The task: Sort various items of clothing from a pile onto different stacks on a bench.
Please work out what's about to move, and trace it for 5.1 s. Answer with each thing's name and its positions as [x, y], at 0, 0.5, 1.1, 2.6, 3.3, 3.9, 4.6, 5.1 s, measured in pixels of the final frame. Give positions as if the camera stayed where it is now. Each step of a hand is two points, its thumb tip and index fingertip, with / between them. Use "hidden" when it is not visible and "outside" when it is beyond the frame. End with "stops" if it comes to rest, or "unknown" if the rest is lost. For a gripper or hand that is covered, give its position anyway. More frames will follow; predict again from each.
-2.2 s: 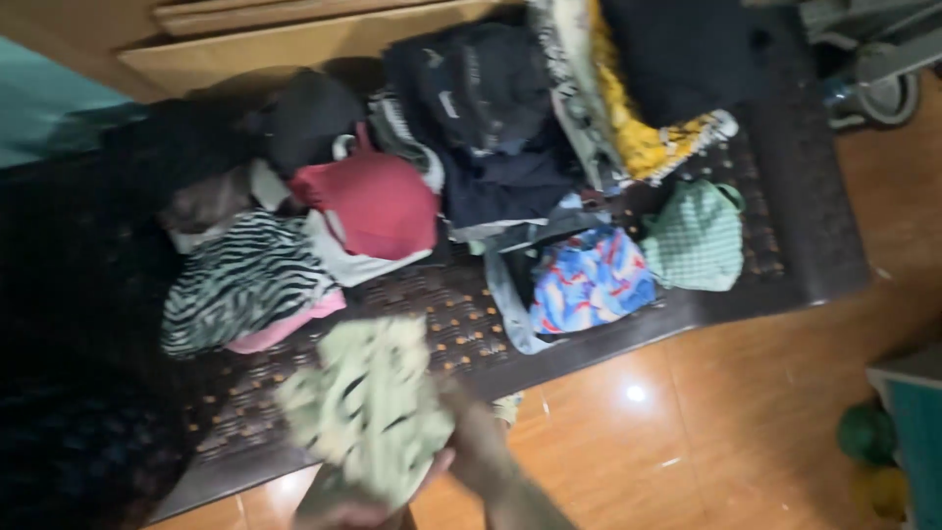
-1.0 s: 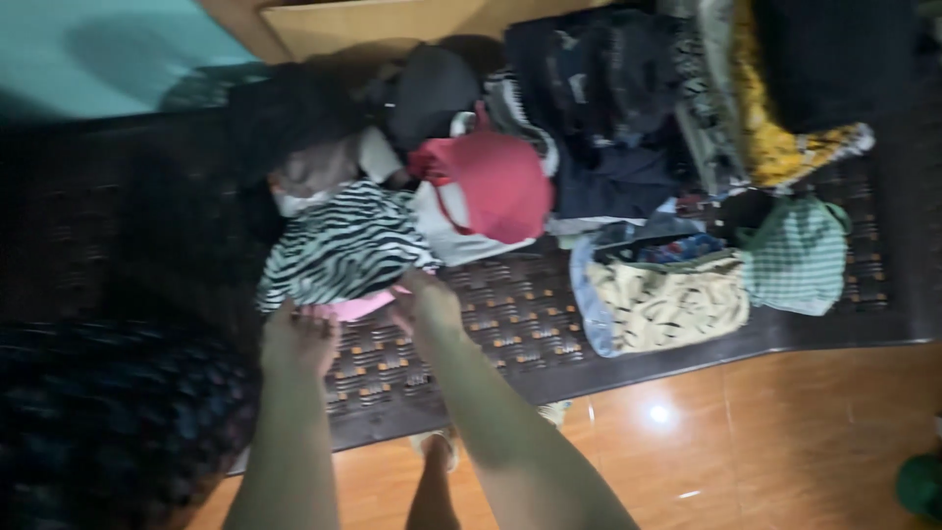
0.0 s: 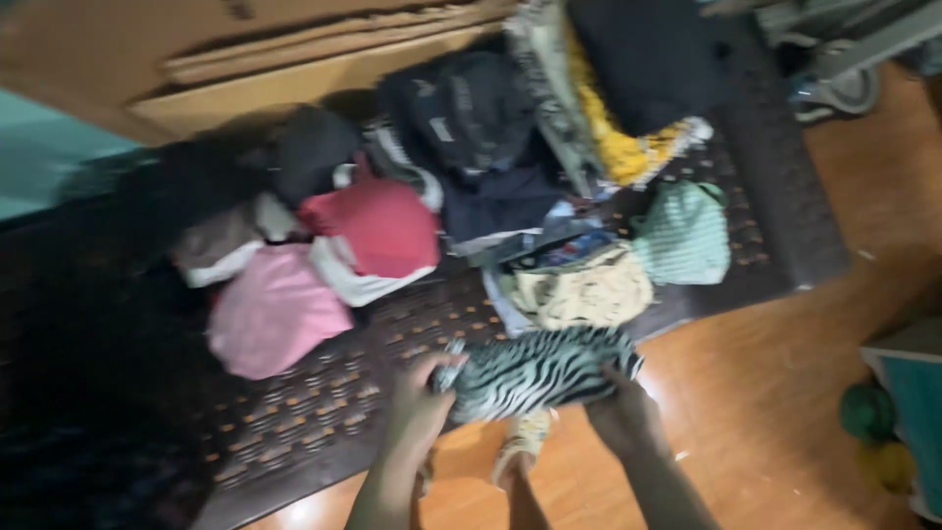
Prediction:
zebra-striped garment: [536, 372] [607, 290] [602, 265] [582, 270] stops
pink top: [275, 311] [275, 311] [275, 311] [287, 330] [275, 314] [509, 335] [696, 222] [642, 216]
left hand: [445, 395]/[455, 355] [562, 343]/[535, 312] [556, 313]/[515, 295] [267, 378]/[261, 351] [204, 388]/[246, 345] [462, 390]/[464, 380] [678, 259]/[676, 254] [592, 308]/[606, 258]
right hand: [604, 360]/[592, 343] [643, 300]/[635, 301] [630, 283]/[625, 271] [333, 346]/[324, 339] [318, 321]/[315, 314] [565, 335]/[536, 322] [759, 216]/[743, 222] [680, 217]/[674, 213]

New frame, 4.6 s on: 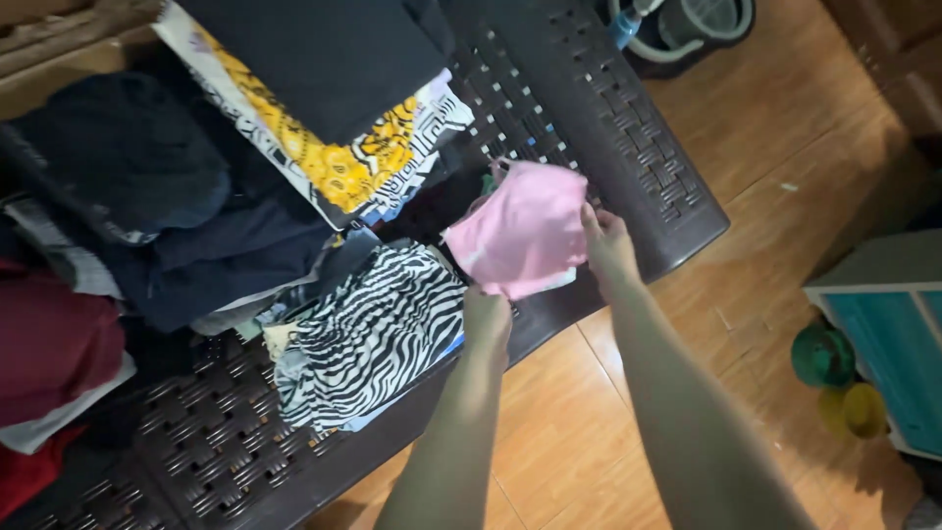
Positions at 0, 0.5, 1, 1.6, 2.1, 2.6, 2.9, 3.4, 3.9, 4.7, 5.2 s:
pink top: [523, 228] [477, 227] [472, 236] stops
red folded garment: [29, 471] [29, 471] [29, 471] [33, 440] outside [523, 298] [480, 232] [493, 226] stops
black folded shorts: hidden hidden hidden hidden outside outside outside outside outside [330, 400] [350, 307]
left hand: [498, 284]/[502, 276] [405, 370]/[405, 305] [159, 474]/[149, 455] [10, 517]/[23, 529] outside [254, 461]/[273, 454] [279, 450]/[293, 437] outside/[95, 527] outside [212, 472]/[207, 399] [400, 353]/[376, 279]
right hand: [591, 206]/[586, 212] [512, 223]/[515, 215] [269, 402]/[247, 393] [19, 472]/[48, 468] outside [536, 328]/[548, 277] [525, 260]/[525, 248] [225, 453]/[226, 439] outside/[53, 467] [446, 399]/[433, 373] [422, 312]/[431, 263]

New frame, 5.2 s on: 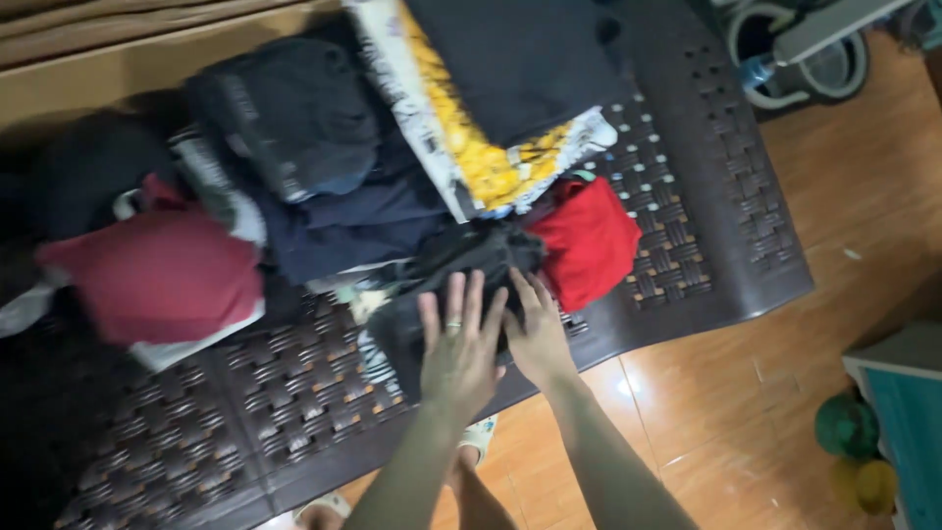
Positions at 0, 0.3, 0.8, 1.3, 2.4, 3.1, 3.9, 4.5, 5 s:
pink top: [568, 255] [568, 255] [568, 255] [568, 255] [600, 279] [555, 283] [401, 301] [476, 295] [476, 295]
red folded garment: [586, 243] [584, 239] [639, 220] [466, 307] [447, 293] stops
black folded shorts: [449, 302] [467, 287] stops
green gingham top: hidden hidden hidden [598, 181] [546, 206] [620, 288] [550, 293] [670, 316] [638, 430]
left hand: [494, 356]/[491, 284] [508, 355]/[510, 273] [522, 341]/[499, 271] [430, 318]/[393, 293] [461, 289]/[473, 278] [539, 299]/[496, 295] [364, 357]/[338, 299] [537, 353]/[498, 310] [675, 487]/[621, 333]
right hand: [512, 319]/[530, 275] [613, 266]/[613, 263] [641, 235]/[637, 215] [534, 345]/[536, 344] [621, 332]/[623, 314] [555, 349]/[572, 318] [604, 304]/[606, 294] [727, 388]/[752, 333] [734, 382]/[665, 335]

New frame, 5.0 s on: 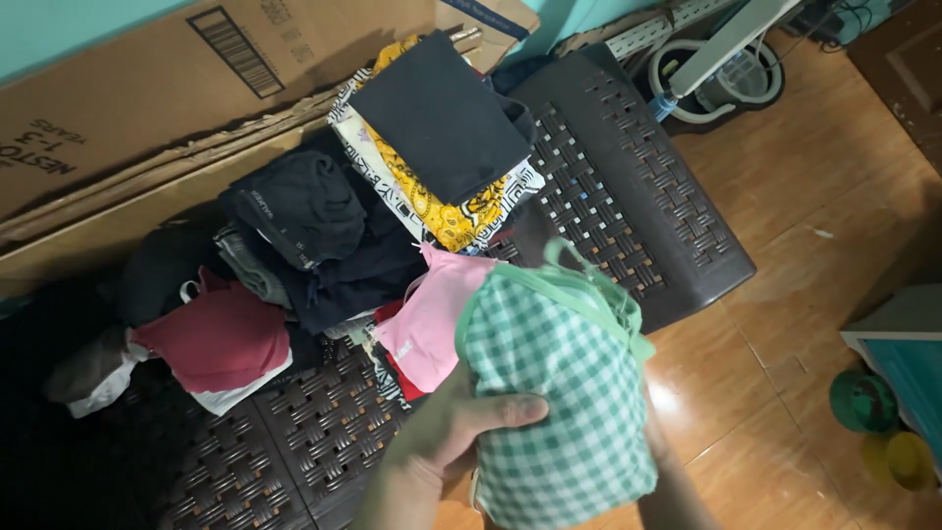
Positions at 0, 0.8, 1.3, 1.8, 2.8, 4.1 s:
pink top: [430, 317] [430, 317] [430, 317] [511, 295] [571, 16] [608, 92]
red folded garment: [397, 361] hidden hidden [405, 384] [658, 150] [568, 24]
black folded shorts: [468, 267] [468, 267] [468, 267] [466, 370] hidden [589, 99]
green gingham top: [556, 390] [450, 303] [456, 311] [448, 319] [623, 82] [623, 25]
stack of denim and blue printed clothes: hidden hidden [471, 398] [468, 394] hidden [592, 108]
left hand: [529, 398]/[523, 321] [462, 305]/[430, 269] [487, 307]/[458, 268] [446, 302]/[421, 266] [640, 71]/[570, 74] [609, 21]/[598, 3]
right hand: [629, 347]/[588, 323] [500, 297]/[501, 290] [516, 377]/[492, 364] [515, 345]/[483, 340] [681, 40]/[632, 47] [636, 10]/outside

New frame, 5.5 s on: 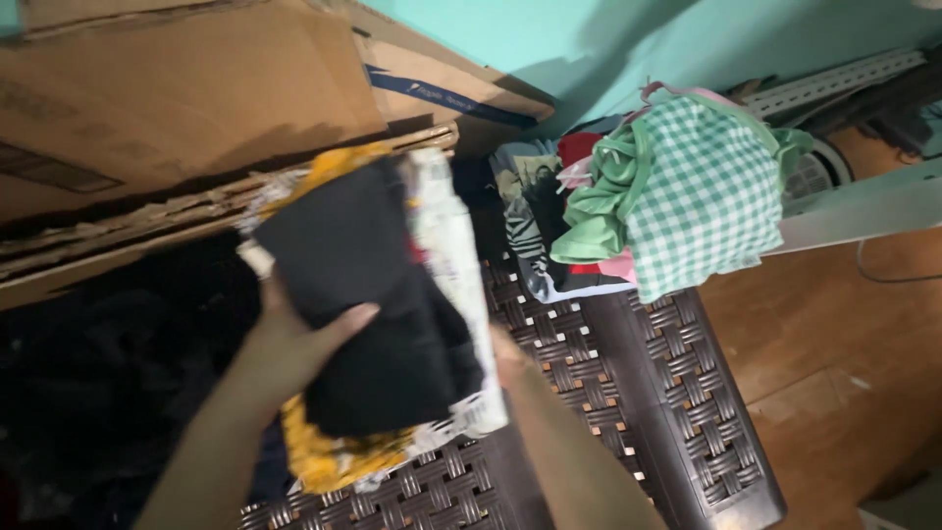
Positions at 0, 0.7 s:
stack of black, yellow and white shirts: [375, 309] [442, 273]
left hand: [370, 306]/[294, 245] [403, 282]/[302, 226]
right hand: [468, 321]/[449, 317] [402, 430]/[402, 414]

